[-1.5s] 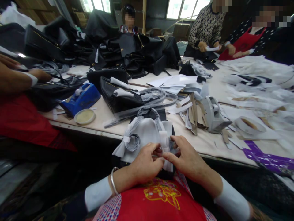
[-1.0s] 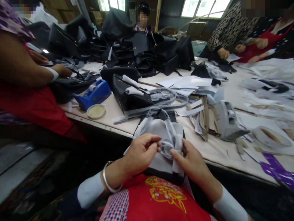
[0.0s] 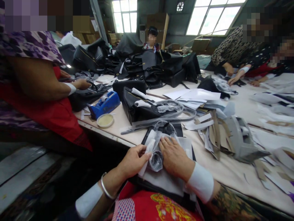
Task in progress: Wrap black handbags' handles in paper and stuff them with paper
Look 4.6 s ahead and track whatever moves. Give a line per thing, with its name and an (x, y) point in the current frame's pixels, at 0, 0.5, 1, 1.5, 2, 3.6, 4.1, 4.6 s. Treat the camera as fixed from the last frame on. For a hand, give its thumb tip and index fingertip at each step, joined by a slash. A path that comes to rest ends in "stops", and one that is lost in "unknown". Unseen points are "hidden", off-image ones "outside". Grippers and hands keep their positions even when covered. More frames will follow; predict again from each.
black handbag with gold clasp: (165, 163) (162, 164) (166, 162) (167, 165) (166, 169) (169, 173) (181, 158) (185, 154)
left hand: (152, 154)/(152, 152) (143, 141)/(145, 145) (140, 135)/(143, 137) (147, 156)/(145, 159) (151, 164)/(150, 162) (202, 150)/(192, 142) unknown
right hand: (162, 154)/(158, 143) (174, 155)/(169, 150) (200, 166)/(198, 156) (201, 174)/(202, 162) (181, 185)/(176, 170) unknown

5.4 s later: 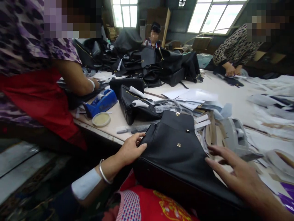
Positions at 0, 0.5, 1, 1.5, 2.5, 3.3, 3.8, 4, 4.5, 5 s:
black handbag with gold clasp: (177, 157) (169, 157) (169, 161) (168, 170) (177, 158) (179, 163) (180, 163) (176, 162) (173, 157) (175, 148)
left hand: (147, 145)/(147, 135) (147, 146)/(146, 138) (165, 157)/(157, 144) (162, 141)/(163, 139) (158, 128)/(160, 134) (158, 154)/(156, 151) (169, 143)/(171, 126) (187, 170)/(188, 147) (182, 165)/(182, 143) (184, 160)/(187, 142)
right hand: (206, 159)/(205, 147) (156, 124)/(158, 119) (154, 113)/(157, 112) (156, 120)/(158, 115) (146, 192)/(141, 190) (215, 165)/(215, 156) (202, 181)/(191, 164) (201, 180)/(191, 165) (182, 152)/(185, 139) (182, 152)/(186, 139)

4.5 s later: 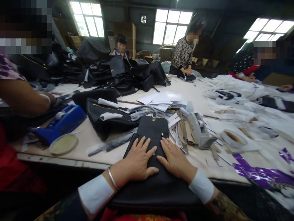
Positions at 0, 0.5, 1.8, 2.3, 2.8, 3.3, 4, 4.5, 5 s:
black handbag with gold clasp: (152, 165) (153, 153) (150, 143) (151, 177) stops
white tissue paper sheet: hidden hidden (191, 103) (162, 127) (160, 153) (157, 150) (148, 161) (149, 156) (150, 156)
left hand: (159, 172)/(158, 148) (161, 165)/(162, 145) (156, 159)/(160, 141) (156, 143)/(152, 129) (136, 148)/(144, 140) (128, 135)/(133, 129) (136, 155)/(132, 162) (148, 158)/(147, 165) (148, 159)/(149, 165)
right hand: (159, 157)/(160, 142) (160, 156)/(162, 141) (194, 98)/(193, 100) (168, 128)/(166, 127) (192, 160)/(187, 154) (184, 163)/(176, 162) (166, 177)/(158, 164) (143, 171)/(142, 164) (146, 164)/(148, 168)

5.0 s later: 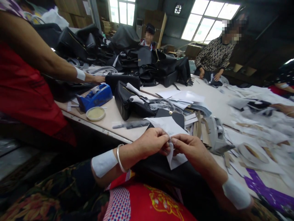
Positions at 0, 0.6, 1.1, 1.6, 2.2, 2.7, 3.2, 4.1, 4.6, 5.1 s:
white tissue paper sheet: (172, 136) (171, 137) (171, 136) (172, 134) (168, 141) (174, 132) (179, 133) (170, 134) (170, 132) (167, 133)
white tissue paper sheet: hidden hidden hidden hidden (178, 138) (168, 145) (159, 137) (207, 106) (203, 109) hidden
left hand: (168, 139)/(170, 143) (167, 140)/(169, 143) (167, 140)/(169, 142) (176, 145)/(168, 141) (157, 139)/(159, 139) (160, 139)/(163, 138) (163, 145)/(165, 146) (159, 136)/(157, 139) (162, 133)/(160, 135) (154, 128)/(152, 130)
right hand: (170, 140)/(168, 145) (169, 140)/(168, 146) (169, 143)/(166, 144) (169, 144)/(169, 147) (179, 137)/(181, 142) (172, 140)/(176, 146) (163, 146)/(153, 143) (203, 107)/(204, 106) (201, 113)/(204, 113) (184, 147)/(177, 136)

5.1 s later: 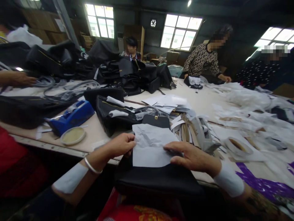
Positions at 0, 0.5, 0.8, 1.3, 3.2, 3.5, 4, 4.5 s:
rolled white paper stick: hidden hidden hidden hidden outside outside (191, 112) (152, 130)
left hand: (138, 144)/(138, 146) (131, 143)/(133, 143) (157, 144)/(155, 139) (155, 159)/(155, 139) (152, 147)/(159, 136) (154, 148)/(159, 137) (160, 158)/(160, 139) (159, 159)/(159, 139)
right hand: (171, 161)/(164, 149) (154, 153)/(149, 142) (152, 156)/(146, 144) (159, 147)/(162, 136) outside outside (201, 126)/(203, 124) (168, 136)/(162, 134)

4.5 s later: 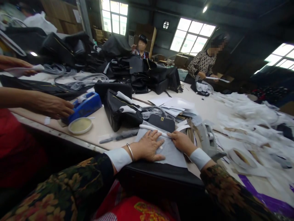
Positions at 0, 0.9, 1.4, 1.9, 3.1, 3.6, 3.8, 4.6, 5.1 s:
black handbag with gold clasp: (160, 157) (160, 156) (160, 162) (158, 160) (157, 164) stops
left hand: (165, 160)/(165, 140) (165, 160)/(164, 140) (164, 160)/(164, 144) (154, 159)/(159, 147) (144, 150)/(142, 139) stops
right hand: (173, 138)/(167, 136) (162, 123)/(163, 119) (162, 133)/(164, 134) (164, 147)/(162, 149) (165, 155)/(161, 154) (164, 149)/(163, 149) (165, 147)/(165, 148) (163, 153)/(163, 155) (162, 151)/(162, 153)

